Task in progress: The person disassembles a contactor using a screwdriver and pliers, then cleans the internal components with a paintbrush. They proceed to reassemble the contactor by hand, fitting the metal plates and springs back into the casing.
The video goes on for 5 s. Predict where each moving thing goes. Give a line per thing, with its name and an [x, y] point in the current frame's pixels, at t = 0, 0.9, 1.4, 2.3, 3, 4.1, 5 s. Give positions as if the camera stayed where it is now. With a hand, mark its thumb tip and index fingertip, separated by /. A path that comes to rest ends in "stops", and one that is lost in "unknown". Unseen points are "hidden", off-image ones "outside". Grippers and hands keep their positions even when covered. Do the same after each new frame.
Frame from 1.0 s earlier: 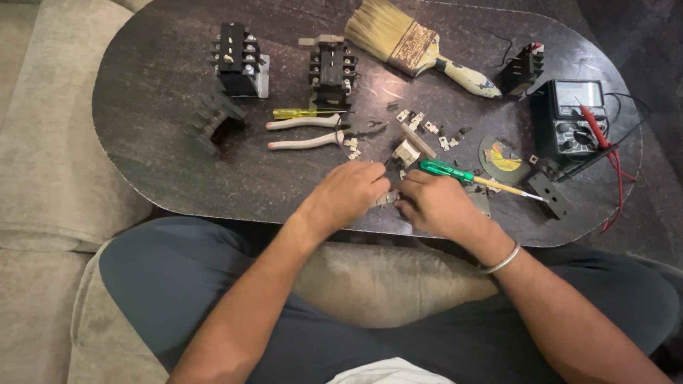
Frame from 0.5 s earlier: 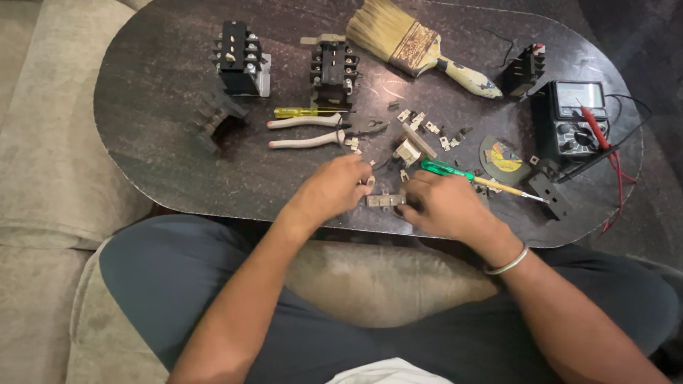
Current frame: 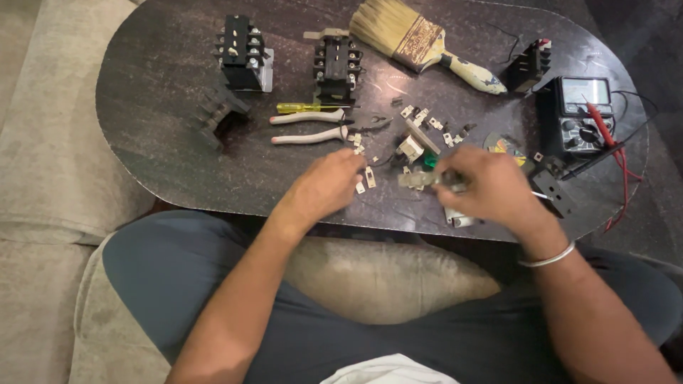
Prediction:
grey laminated metal contactor core: [419, 180] [416, 176] [401, 179] [402, 182] [396, 213] [388, 209] [388, 213]
abrasive disc with yellow label: [506, 148] [506, 148] [504, 149] [507, 142] [439, 220] [414, 210] [412, 204]
left hand: [359, 179]/[359, 170] [409, 186]/[421, 169] [400, 179]/[406, 181] [405, 187]/[411, 179] [400, 209]/[391, 182] [388, 227]/[391, 191] [386, 232]/[388, 194]
right hand: [440, 189]/[440, 173] [436, 190]/[441, 170] [508, 156]/[515, 139] [514, 147]/[525, 133] [434, 225]/[442, 184] [412, 215]/[410, 181] [416, 205]/[421, 171]

